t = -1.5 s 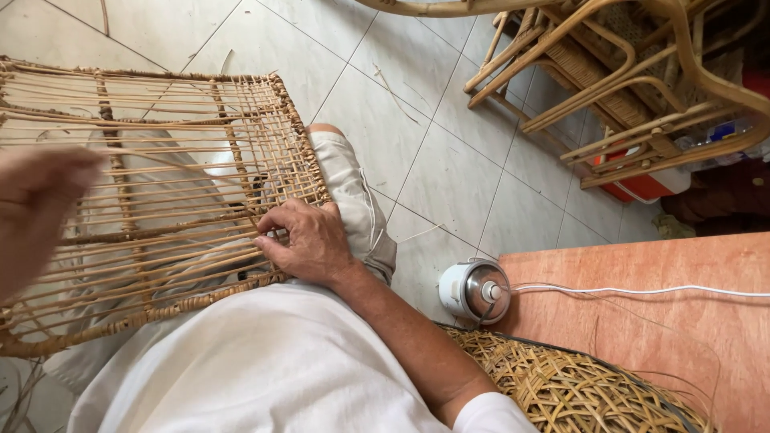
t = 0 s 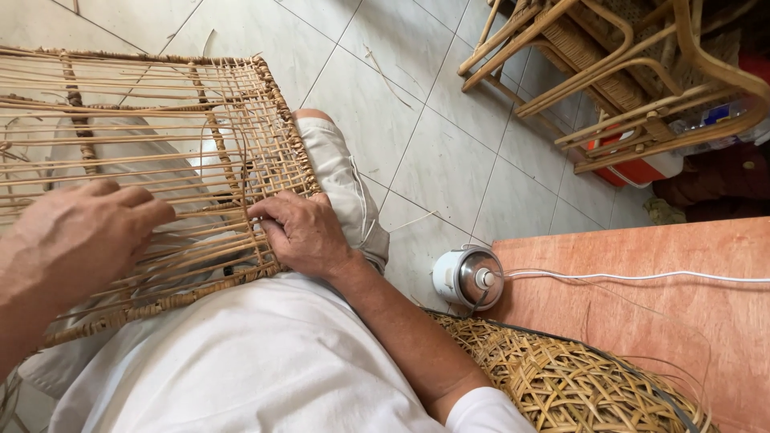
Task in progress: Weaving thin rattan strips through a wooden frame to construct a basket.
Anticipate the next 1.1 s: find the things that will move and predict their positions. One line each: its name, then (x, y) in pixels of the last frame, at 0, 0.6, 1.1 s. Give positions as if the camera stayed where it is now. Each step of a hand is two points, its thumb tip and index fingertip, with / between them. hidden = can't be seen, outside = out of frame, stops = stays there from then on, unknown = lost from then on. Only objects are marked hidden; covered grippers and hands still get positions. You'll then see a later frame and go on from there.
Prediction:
left hand: (143, 244)/(164, 214) (169, 232)/(165, 233) (166, 232)/(155, 241)
right hand: (266, 224)/(249, 216) (250, 228)/(251, 217) (247, 226)/(254, 225)

